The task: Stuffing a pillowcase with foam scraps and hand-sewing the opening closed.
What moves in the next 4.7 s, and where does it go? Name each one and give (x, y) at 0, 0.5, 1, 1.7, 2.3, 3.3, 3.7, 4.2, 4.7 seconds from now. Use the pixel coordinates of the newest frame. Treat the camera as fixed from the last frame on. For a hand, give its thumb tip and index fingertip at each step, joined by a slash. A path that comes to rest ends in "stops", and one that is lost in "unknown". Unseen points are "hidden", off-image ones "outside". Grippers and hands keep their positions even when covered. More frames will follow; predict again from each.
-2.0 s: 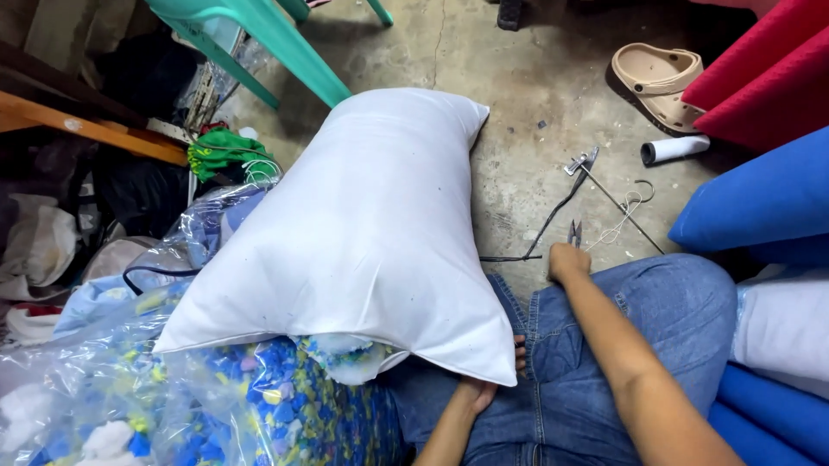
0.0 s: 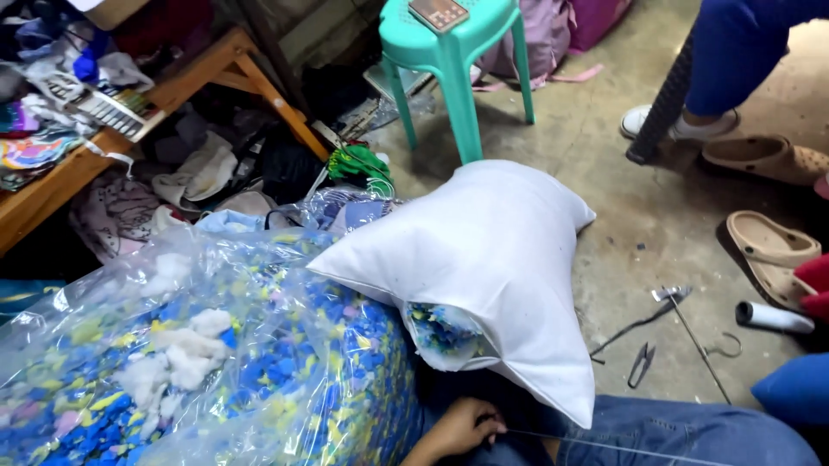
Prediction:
white pillow stuffed with foam scraps: (479, 272) (479, 272) (479, 272) (483, 261) (583, 209) (573, 269) (562, 302) (562, 312) (572, 318)
sewing needle with white thread: (609, 448) (535, 424) (538, 428) (544, 435) (571, 419) (662, 462) (614, 451) (582, 465) hidden
left hand: (497, 429)/(501, 435) (449, 434)/(451, 435) (431, 442)/(435, 436) (448, 339)/(455, 332) (552, 214)/(563, 201) (564, 311)/(557, 292) (562, 368)/(577, 351) (601, 370)/(617, 348) (571, 351)/(579, 342)

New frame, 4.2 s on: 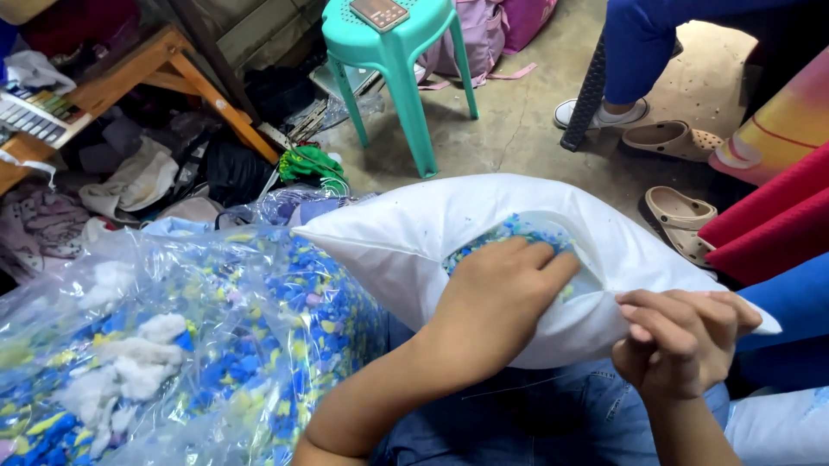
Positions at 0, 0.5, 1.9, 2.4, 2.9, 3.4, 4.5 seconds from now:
white pillow stuffed with foam scraps: (518, 265) (529, 271) (534, 265) (539, 266) (536, 270) stops
left hand: (555, 291)/(567, 269) (528, 282)/(535, 272) (517, 296)/(525, 283) (518, 274)/(528, 266) (531, 308)/(513, 291) (531, 307)/(492, 296) (544, 286)/(538, 288)
right hand: (644, 312)/(632, 309) (576, 333)/(575, 332) (616, 303)/(611, 323) (573, 298)/(605, 257) (591, 314)/(623, 318) (603, 315)/(638, 325) (593, 305)/(610, 322)

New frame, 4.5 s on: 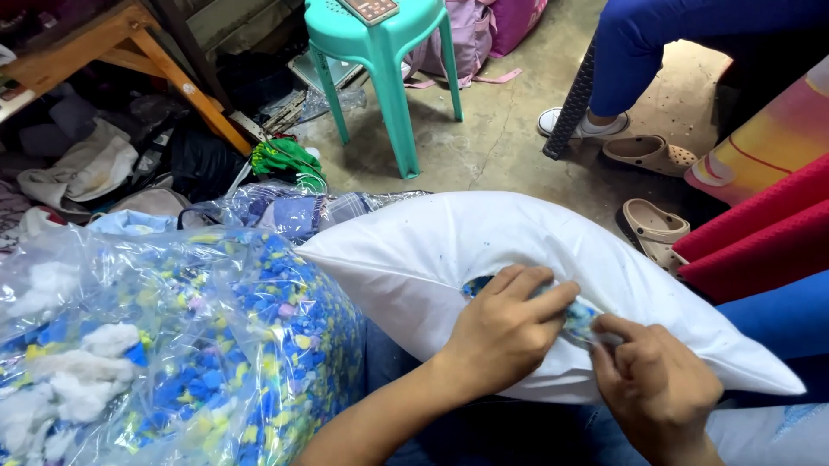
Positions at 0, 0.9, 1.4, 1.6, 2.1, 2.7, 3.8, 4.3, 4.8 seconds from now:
white pillow stuffed with foam scraps: (538, 291) (537, 286) (525, 291) (527, 289) (529, 289) (517, 294) (522, 290) (514, 285) (539, 281)
sewing needle with white thread: hidden (616, 333) (611, 339) (610, 340) (614, 328) (619, 314) (612, 308) (617, 295) (623, 280)
left hand: (562, 319)/(553, 319) (557, 327)/(526, 314) (565, 330)/(589, 288) (551, 323)/(575, 294) (566, 314)/(585, 302) (556, 324)/(564, 313) (570, 319)/(588, 305) (565, 309)/(585, 295) (571, 300)/(592, 278)
right hand: (604, 336)/(627, 358) (623, 337)/(645, 359) (618, 334)/(625, 339) (616, 332)/(639, 365) (727, 278)/(762, 307) (668, 324)/(633, 303) (635, 316)/(618, 308) (629, 337)/(610, 318) (601, 353)/(586, 330)

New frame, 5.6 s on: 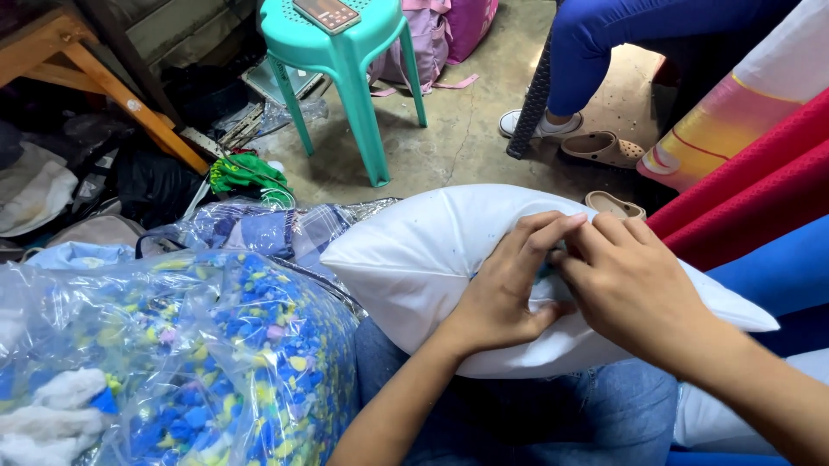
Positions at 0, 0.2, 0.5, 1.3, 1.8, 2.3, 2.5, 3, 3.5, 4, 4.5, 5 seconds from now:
white pillow stuffed with foam scraps: (525, 278) (513, 278) (513, 279) (525, 287) (536, 284) (543, 281) (544, 268) (546, 267) (542, 290) stops
sewing needle with white thread: (603, 262) (601, 258) (598, 266) (591, 284) (589, 299) (561, 374) (521, 388) (552, 361) (613, 306) (624, 318) (630, 324) (630, 327)
left hand: (563, 309)/(578, 218) (563, 310)/(590, 235) (570, 316)/(580, 261) (568, 313)/(576, 280) (558, 299)/(580, 285) (566, 293)/(582, 277) (564, 275)/(581, 260) (561, 271)/(583, 262) (566, 306)/(584, 287) (577, 316)/(574, 303) (586, 317)/(542, 299) (589, 324)/(552, 312)
right hand: (576, 274)/(569, 256) (636, 274)/(612, 243) (621, 294)/(595, 270) (610, 297)/(602, 287) (605, 334)/(590, 313) (576, 407)/(573, 410) (506, 434)/(507, 437) unknown

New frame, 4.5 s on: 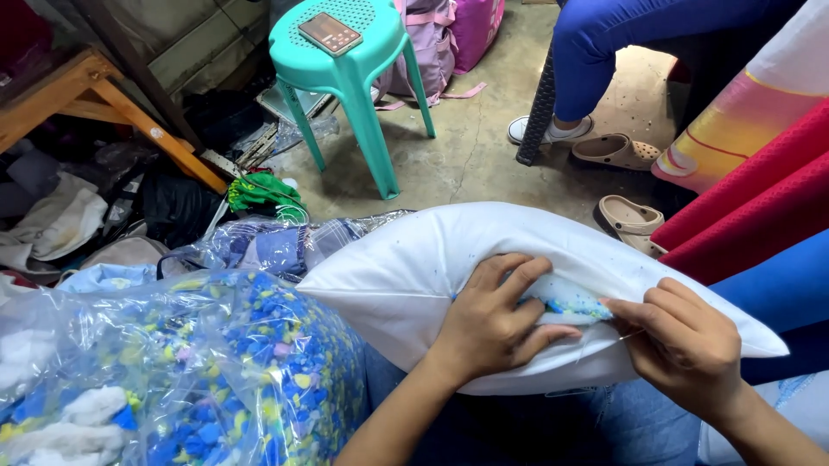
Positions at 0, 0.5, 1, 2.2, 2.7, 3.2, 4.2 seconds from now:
white pillow stuffed with foam scraps: (531, 295) (534, 297) (526, 292) (523, 292) (514, 294) (515, 295) (501, 305)
sewing needle with white thread: (627, 335) (628, 338) (631, 335) (622, 336) (616, 330) (608, 329) (592, 325)
left hand: (577, 329)/(534, 311) (580, 337)/(543, 324) (552, 319)/(524, 306) (543, 306)/(549, 302) (541, 299)/(558, 279) (537, 318)/(556, 301) (567, 334)/(572, 325)
right hand: (622, 323)/(608, 301) (621, 325)/(608, 302) (620, 323)/(607, 296) (605, 314)/(598, 300) (608, 324)/(597, 302) (586, 343)/(598, 298) (628, 339)/(606, 318)

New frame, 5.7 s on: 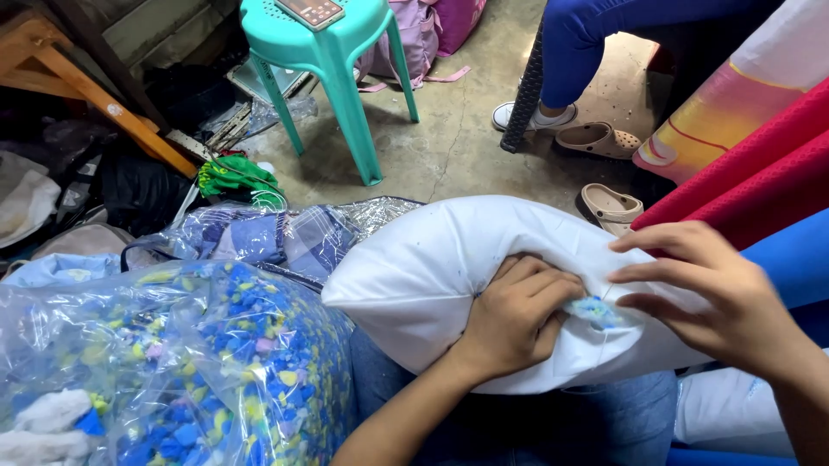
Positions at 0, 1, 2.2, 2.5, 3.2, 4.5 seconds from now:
white pillow stuffed with foam scraps: (512, 291) (530, 283) (518, 291) (533, 286) (545, 275) (541, 276)
sewing needle with white thread: hidden (601, 264) (604, 289) (580, 327) (536, 397) (506, 404)
left hand: (563, 312)/(580, 296) (558, 291)/(563, 274) (575, 303)/(589, 282) (577, 297)/(591, 279) (569, 283)/(591, 266) (560, 275)/(582, 270)
right hand: (629, 319)/(617, 294) (576, 317)/(602, 300) (631, 307)/(613, 288) (617, 327)/(609, 301) (524, 448)/(531, 444) (494, 456)/(489, 464)

